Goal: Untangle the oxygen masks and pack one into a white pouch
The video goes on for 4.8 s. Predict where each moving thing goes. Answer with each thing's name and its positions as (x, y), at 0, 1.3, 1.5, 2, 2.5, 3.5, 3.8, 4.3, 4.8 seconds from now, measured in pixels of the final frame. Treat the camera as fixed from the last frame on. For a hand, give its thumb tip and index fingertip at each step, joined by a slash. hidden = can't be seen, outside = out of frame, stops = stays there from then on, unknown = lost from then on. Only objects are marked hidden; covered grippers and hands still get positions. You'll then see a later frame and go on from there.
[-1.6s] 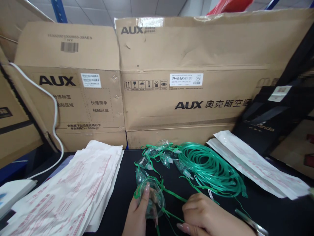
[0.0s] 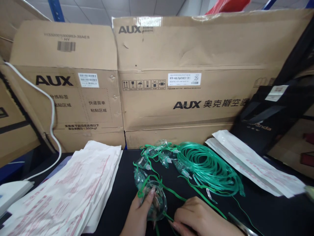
clear green oxygen mask with elastic strap: (156, 202) (155, 198) (157, 199) (160, 202) (161, 204) (160, 205) (166, 217) (158, 205) (160, 210)
left hand: (154, 189)/(156, 189) (155, 189)/(157, 193) (156, 191)/(159, 191) (161, 197)/(162, 195) (161, 194)/(162, 199) (165, 202)/(163, 196) (168, 209)/(166, 208) (164, 202)/(162, 204) (178, 230)/(167, 203)
right hand: (173, 219)/outside (178, 180)/(172, 174) (173, 193)/(165, 185) (170, 199)/(161, 197) (178, 198)/(164, 194) (176, 205)/(163, 196) (182, 187)/(169, 180) (171, 202)/(166, 198) (172, 203)/(165, 201)

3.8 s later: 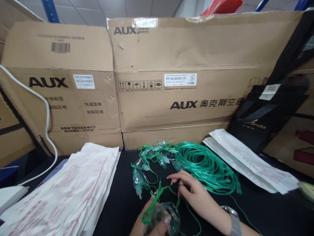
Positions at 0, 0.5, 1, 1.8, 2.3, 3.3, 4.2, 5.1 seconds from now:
clear green oxygen mask with elastic strap: (164, 218) (156, 206) (158, 212) (160, 214) (155, 207) (157, 212) (159, 213) (162, 216)
small metal nose clip: hidden hidden hidden hidden (158, 192) (161, 199) (162, 200) (161, 208)
left hand: (165, 210)/(164, 210) (162, 203)/(161, 205) (176, 232)/(165, 204) (165, 208)/(166, 216) (157, 192)/(164, 207) (162, 201)/(166, 209) (160, 201)/(167, 206) outside/(173, 210)
right hand: (180, 188)/(167, 180) (169, 202)/(164, 199) (170, 204)/(163, 202) (175, 202)/(166, 205) (170, 195)/(167, 197) (173, 204)/(175, 211) (172, 200)/(174, 216) (170, 200)/(171, 213)

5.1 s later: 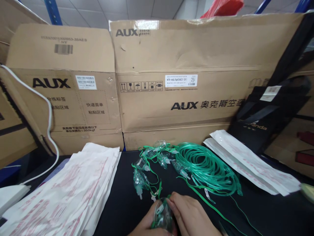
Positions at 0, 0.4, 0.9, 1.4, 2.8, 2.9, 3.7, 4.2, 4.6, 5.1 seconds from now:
clear green oxygen mask with elastic strap: (162, 216) (153, 201) (160, 204) (160, 204) (161, 200) (161, 200) (159, 203) (153, 199) (155, 198) (155, 200)
small metal nose clip: (161, 208) (164, 206) (167, 203) (167, 202) (165, 193) (165, 193) (164, 201) (160, 195) stops
left hand: outside/(173, 210) (168, 218)/(156, 186) (165, 216)/(166, 196) (164, 210)/(161, 193) (159, 199)/(163, 194) (159, 199)/(162, 196) (161, 203)/(159, 205) (158, 198)/(156, 202) (159, 201)/(158, 201) (159, 201)/(160, 198)
right hand: (170, 200)/(171, 213) (168, 200)/(171, 209) (173, 196)/(166, 200) (170, 193)/(165, 192) (166, 192)/(170, 200) (166, 192)/(170, 201) (165, 199)/(170, 206) (167, 192)/(167, 189) (164, 200)/(166, 201) (165, 199)/(165, 201)

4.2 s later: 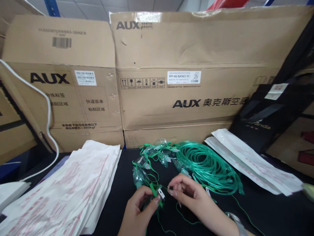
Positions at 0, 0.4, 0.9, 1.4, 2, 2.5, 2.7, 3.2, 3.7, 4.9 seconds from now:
clear green oxygen mask with elastic strap: (154, 198) (156, 197) (156, 198) (160, 204) (161, 208) (159, 204) (156, 200) (157, 199) (156, 201) (157, 209)
left hand: (160, 197)/(157, 200) (160, 200)/(159, 199) (160, 200)/(161, 197) (164, 215)/(167, 200) (169, 221)/(172, 200) (164, 212)/(166, 190) (160, 203)/(161, 184) (159, 203)/(161, 185) (159, 201)/(164, 186) (160, 203)/(164, 187)
right hand: (169, 191)/(169, 187) (166, 199)/(167, 200) (166, 198)/(166, 199) (165, 201)/(170, 200) (168, 197)/(173, 205) (168, 199)/(170, 202) (165, 199)/(166, 196) (166, 197)/(167, 199) (167, 200)/(166, 203) (169, 203)/(166, 202)

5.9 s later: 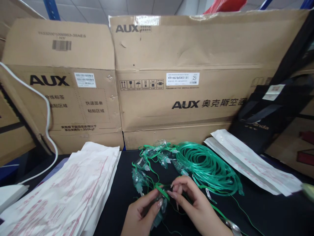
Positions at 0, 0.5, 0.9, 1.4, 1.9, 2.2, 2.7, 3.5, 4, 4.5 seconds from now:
clear green oxygen mask with elastic strap: (158, 206) (161, 213) (162, 213) (163, 213) (160, 204) (162, 211) (163, 212) (164, 211) (157, 201) (160, 210)
left hand: (162, 201)/(161, 188) (164, 209)/(163, 193) (165, 212)/(164, 192) (165, 214)/(165, 191) (160, 202)/(158, 184) (165, 211)/(161, 190) (168, 215)/(163, 200) (165, 207)/(164, 195) (157, 196)/(154, 188) (165, 209)/(162, 204)
right hand: (172, 192)/(172, 189) (173, 202)/(167, 195) (173, 204)/(163, 195) (172, 199)/(167, 199) (177, 187)/(170, 178) (168, 198)/(171, 203) (170, 194)/(171, 206) (176, 191)/(171, 201) (171, 184)/(172, 190) (174, 189)/(177, 202)

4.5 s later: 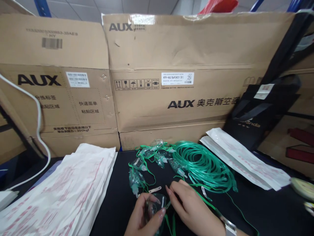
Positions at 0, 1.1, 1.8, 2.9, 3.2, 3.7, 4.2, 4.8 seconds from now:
clear green oxygen mask with elastic strap: (156, 210) (155, 212) (148, 212) (157, 213) (157, 210) (160, 206) (156, 213) (159, 214)
small metal nose clip: (168, 205) (167, 203) (168, 192) (173, 174) stops
left hand: (161, 209)/(159, 204) (162, 211)/(156, 204) (151, 193)/(153, 193) (155, 202)/(154, 206) (154, 200)/(154, 205) (159, 204)/(155, 204) (155, 197)/(154, 209) (156, 199)/(156, 210)
right hand: (170, 188)/(173, 201) (168, 194)/(170, 205) (167, 183)/(163, 187) (165, 203)/(171, 216) (163, 196)/(169, 202) (169, 196)/(172, 205) (168, 224)/(173, 228) (165, 204)/(176, 208)

